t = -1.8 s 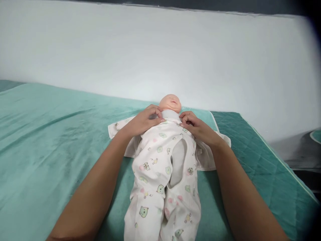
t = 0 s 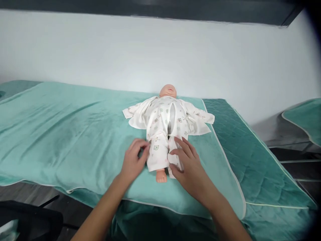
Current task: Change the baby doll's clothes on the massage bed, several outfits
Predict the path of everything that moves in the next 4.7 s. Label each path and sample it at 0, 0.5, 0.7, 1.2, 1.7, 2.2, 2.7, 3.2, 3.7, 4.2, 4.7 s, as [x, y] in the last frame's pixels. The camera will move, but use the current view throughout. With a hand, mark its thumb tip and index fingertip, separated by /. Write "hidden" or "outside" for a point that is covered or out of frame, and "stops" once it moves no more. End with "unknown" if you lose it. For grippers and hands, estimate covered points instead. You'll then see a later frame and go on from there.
white patterned baby pants: [166, 131] [166, 130] [165, 131] [166, 131] [168, 136] [169, 135] [172, 138] [169, 137] [170, 134] [166, 132] [172, 133]
left hand: [147, 146]/[150, 146] [154, 174]/[161, 164] [158, 174]/[160, 166] [156, 174]/[159, 173] [145, 179]/[149, 171] [175, 177]/[175, 178] [165, 184]/[169, 181] [146, 131]/[150, 129] [155, 126]/[156, 130] [160, 130]/[161, 127] [159, 128]/[158, 127]
right hand: [173, 163]/[170, 156] [172, 164]/[166, 165] [165, 174]/[157, 171] [166, 173]/[164, 172] [178, 183]/[173, 175] [189, 176]/[186, 173] [198, 195]/[188, 189] [188, 136]/[183, 134] [184, 133]/[180, 134] [178, 132]/[175, 132] [178, 137]/[174, 132]

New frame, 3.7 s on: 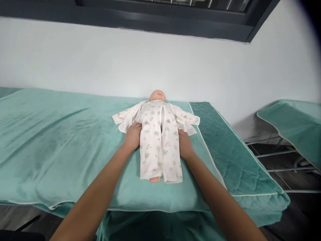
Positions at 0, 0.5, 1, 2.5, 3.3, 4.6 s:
left hand: [146, 131]/[146, 135] [151, 135]/[151, 132] [149, 133]/[148, 132] [140, 139]/[143, 143] [141, 141]/[145, 144] [128, 129]/[128, 130]
right hand: [173, 137]/[170, 137] [168, 136]/[165, 136] [167, 140]/[163, 136] [175, 143]/[175, 146] [176, 146]/[173, 147] [188, 124]/[189, 123]

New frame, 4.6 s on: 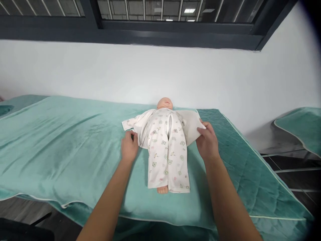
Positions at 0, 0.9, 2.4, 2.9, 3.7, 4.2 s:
white patterned baby shirt: [185, 124] [162, 127] [165, 132] stops
left hand: [136, 134]/[136, 135] [149, 110]/[148, 115] [163, 103]/[164, 105] [162, 108]/[163, 109] [166, 106]/[167, 107] [168, 107]/[167, 107]
right hand: [195, 131]/[197, 130] [170, 109]/[169, 110] [166, 110]/[167, 111] [169, 108]/[169, 111] [171, 107]/[168, 107] [168, 111]/[167, 109]

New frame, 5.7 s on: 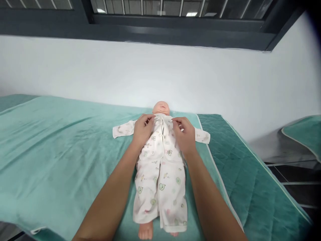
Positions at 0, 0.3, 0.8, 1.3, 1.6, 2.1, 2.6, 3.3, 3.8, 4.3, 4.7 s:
left hand: [155, 119]/[158, 117] [160, 121]/[163, 120] [162, 122]/[162, 125] [163, 123]/[164, 126] [165, 125]/[165, 128] [164, 125]/[163, 122] [161, 120]/[166, 114] [168, 120]/[166, 115] [165, 119]/[166, 115] [163, 130]/[161, 133] [165, 135]/[162, 138]
right hand: [173, 122]/[170, 121] [164, 126]/[167, 125] [169, 123]/[168, 124] [163, 126]/[166, 124] [162, 129]/[165, 125] [165, 127]/[166, 124] [167, 124]/[168, 123] [171, 123]/[170, 123] [167, 132]/[172, 137] [165, 144]/[170, 143] [168, 137]/[169, 140]

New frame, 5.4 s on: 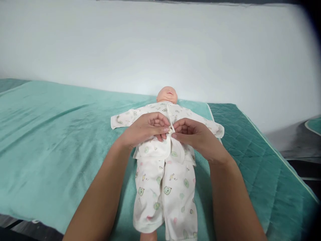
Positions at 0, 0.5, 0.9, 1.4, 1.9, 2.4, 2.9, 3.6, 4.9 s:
left hand: [173, 130]/[170, 127] [174, 128]/[169, 126] [174, 128]/[169, 125] [169, 133]/[170, 124] [166, 135]/[171, 123] [167, 137]/[172, 128] [167, 130]/[162, 139] [119, 130]/[118, 117] [107, 127]/[108, 115]
right hand: [173, 135]/[173, 129] [171, 137]/[172, 129] [168, 138]/[172, 131] [167, 139]/[170, 133] [172, 129]/[169, 127] [173, 128]/[171, 128] [187, 118]/[185, 117] [196, 128]/[199, 119] [214, 137]/[219, 129]

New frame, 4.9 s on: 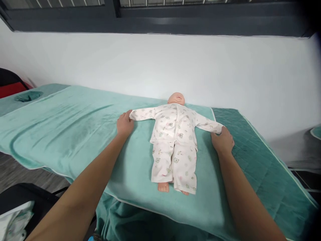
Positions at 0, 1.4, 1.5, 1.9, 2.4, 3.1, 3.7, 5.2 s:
left hand: [130, 119]/[131, 110] [134, 119]/[131, 107] [134, 118]/[131, 107] [130, 119]/[133, 113] [128, 119]/[131, 116] stops
right hand: [214, 132]/[219, 126] [219, 131]/[228, 125] [219, 131]/[228, 125] [215, 132]/[225, 124] [214, 133]/[219, 125] [175, 182]/[171, 176] [172, 193]/[167, 187] [185, 202]/[187, 186]

